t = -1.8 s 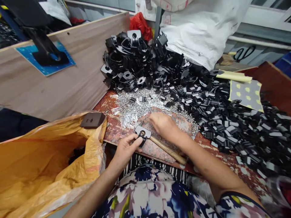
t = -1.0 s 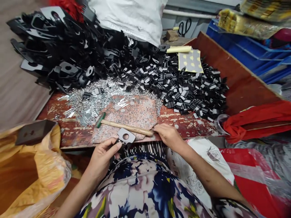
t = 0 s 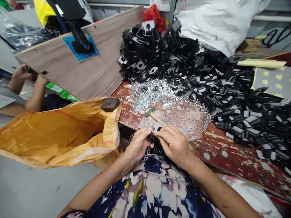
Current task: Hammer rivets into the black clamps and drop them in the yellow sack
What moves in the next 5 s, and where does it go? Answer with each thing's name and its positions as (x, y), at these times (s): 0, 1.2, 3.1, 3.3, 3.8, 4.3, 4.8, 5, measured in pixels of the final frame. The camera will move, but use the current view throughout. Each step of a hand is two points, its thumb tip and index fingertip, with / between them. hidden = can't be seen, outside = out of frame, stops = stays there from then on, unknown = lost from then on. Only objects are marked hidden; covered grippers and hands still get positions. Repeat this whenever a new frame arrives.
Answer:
wooden-handled hammer: (160, 122) (159, 121) (171, 127) stops
black clamp with round hole: (155, 131) (140, 138) hidden hidden hidden hidden hidden hidden
black clamp with round hole: hidden hidden hidden hidden (161, 113) (155, 117) (163, 110) (165, 111)
left hand: (152, 129)/(153, 132) (136, 138)/(135, 130) unknown
right hand: (161, 135)/(154, 136) (156, 132)/(154, 130) (177, 75)/(172, 73) (182, 75)/(178, 76) (171, 109)/(162, 107) (176, 80)/(179, 77) (170, 104)/(163, 104) (169, 111)/(161, 109)

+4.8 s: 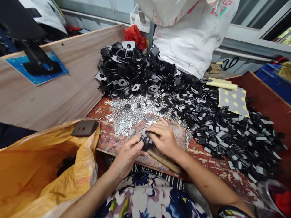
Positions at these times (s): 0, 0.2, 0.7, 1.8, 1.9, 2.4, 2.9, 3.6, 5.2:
wooden-handled hammer: (155, 156) (155, 156) (155, 156) (155, 156) (155, 156) (155, 156) (155, 156) (155, 156) (145, 151)
black clamp with round hole: (146, 139) (148, 141) (144, 141) (149, 150) (151, 152) (150, 149) (148, 148) (141, 141) (115, 159)
small black clamp lever: (147, 140) (148, 145) (143, 146) (147, 159) (149, 161) (151, 158) (143, 155) (138, 149) hidden
left hand: (144, 143)/(146, 146) (148, 144)/(150, 147) (143, 147)/(144, 151) (151, 159)/(145, 164) (151, 161)/(147, 169) (150, 159)/(149, 165) (149, 155)/(142, 163) (138, 140)/(140, 143) (117, 152)/(120, 159)
right hand: (153, 131)/(145, 131) (152, 139)/(143, 138) (152, 140)/(144, 136) (153, 166)/(155, 152) (151, 173)/(155, 156) (158, 159)/(155, 155) (174, 132)/(170, 134) (146, 145)/(140, 141) (155, 155)/(147, 146)

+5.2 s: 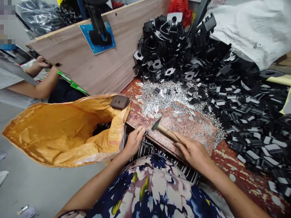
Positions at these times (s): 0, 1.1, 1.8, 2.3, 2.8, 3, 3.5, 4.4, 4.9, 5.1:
wooden-handled hammer: (172, 136) (171, 133) (178, 139) stops
black clamp with round hole: hidden hidden hidden hidden (184, 110) (171, 123) (161, 104) (178, 132) (183, 129) (180, 129)
black clamp with round hole: hidden hidden hidden hidden (174, 106) (167, 115) (154, 91) (152, 107) stops
small black clamp lever: hidden hidden hidden hidden hidden hidden (210, 109) (196, 124) (183, 133) (179, 135)
right hand: (180, 143)/(173, 132) (175, 137)/(172, 133) (183, 77)/(179, 79) (206, 93)/(205, 95) (191, 110)/(189, 118) (178, 121)/(175, 122) (213, 112)/(207, 108) (201, 128)/(195, 124) (188, 132)/(183, 129) (184, 135)/(179, 132)

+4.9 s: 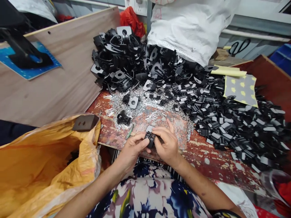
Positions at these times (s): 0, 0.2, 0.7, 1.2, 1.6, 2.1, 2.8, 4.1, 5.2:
wooden-handled hammer: (156, 144) (156, 144) (156, 144) (156, 144) (156, 144) (156, 144) (156, 144) (149, 142) (145, 133)
black clamp with round hole: (150, 136) (148, 137) (135, 135) (137, 130) (149, 142) (144, 136) (139, 137) (119, 152) (19, 172)
small black clamp lever: (151, 140) (147, 142) (133, 140) (136, 136) (150, 151) (138, 141) (135, 144) hidden hidden
silver rivet pin: hidden hidden hidden hidden hidden (175, 119) (140, 141) hidden hidden
left hand: (152, 140)/(153, 142) (149, 141)/(150, 145) (133, 141)/(134, 141) (142, 138)/(140, 141) (151, 155)/(148, 161) (144, 142)/(139, 148) (136, 134)/(137, 137) (118, 145)/(122, 150) (27, 161)/(27, 162)
right hand: (156, 136)/(151, 135) (153, 141)/(148, 139) (154, 115)/(151, 116) (152, 134)/(152, 138) (154, 156)/(156, 154) (177, 121)/(173, 121) (143, 140)/(144, 143) (159, 148)/(155, 140) (145, 136)/(145, 131)

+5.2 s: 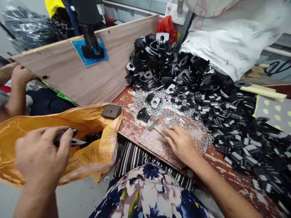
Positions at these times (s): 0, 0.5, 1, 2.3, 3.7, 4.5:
wooden-handled hammer: (163, 133) (167, 139) (171, 146) stops
black clamp with round hole: (144, 116) (152, 113) (152, 133) (160, 141) (156, 142) (156, 144)
small black clamp lever: hidden hidden hidden (191, 106) (180, 140) (188, 148)
left hand: (76, 131)/(73, 133) (145, 140)/(141, 129) (157, 143)/(148, 146) (161, 143)/(159, 145) (157, 143)/(156, 146) (155, 146)/(156, 147)
right hand: (165, 136)/(164, 131) (152, 117)/(149, 112) (189, 106)/(186, 104) (191, 107)/(191, 104) (194, 135)/(185, 131) (194, 145)/(188, 148)

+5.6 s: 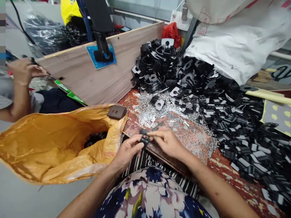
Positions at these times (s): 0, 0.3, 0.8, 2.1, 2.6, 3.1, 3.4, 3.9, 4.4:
black clamp with round hole: (145, 137) (136, 136) (140, 135) (133, 136) (133, 138) (134, 137) (139, 139) (146, 137) (140, 148)
small black clamp lever: (145, 141) (135, 141) (138, 140) (127, 141) (127, 143) (127, 142) (135, 147) hidden hidden
silver rivet pin: hidden hidden hidden hidden hidden (147, 125) (139, 143) hidden hidden
left hand: (146, 144)/(147, 145) (137, 142)/(137, 144) (140, 139)/(139, 144) (128, 138)/(128, 139) (127, 138)/(127, 140) (125, 134)/(130, 138) (136, 138)/(138, 141) (142, 139)/(140, 143) (141, 153)/(137, 142)
right hand: (156, 134)/(146, 133) (149, 119)/(149, 121) (151, 126)/(147, 129) (144, 115)/(144, 117) (140, 118)/(143, 120) (142, 123)/(138, 125) (143, 141)/(141, 141) (141, 148)/(140, 154) (153, 151)/(149, 150)

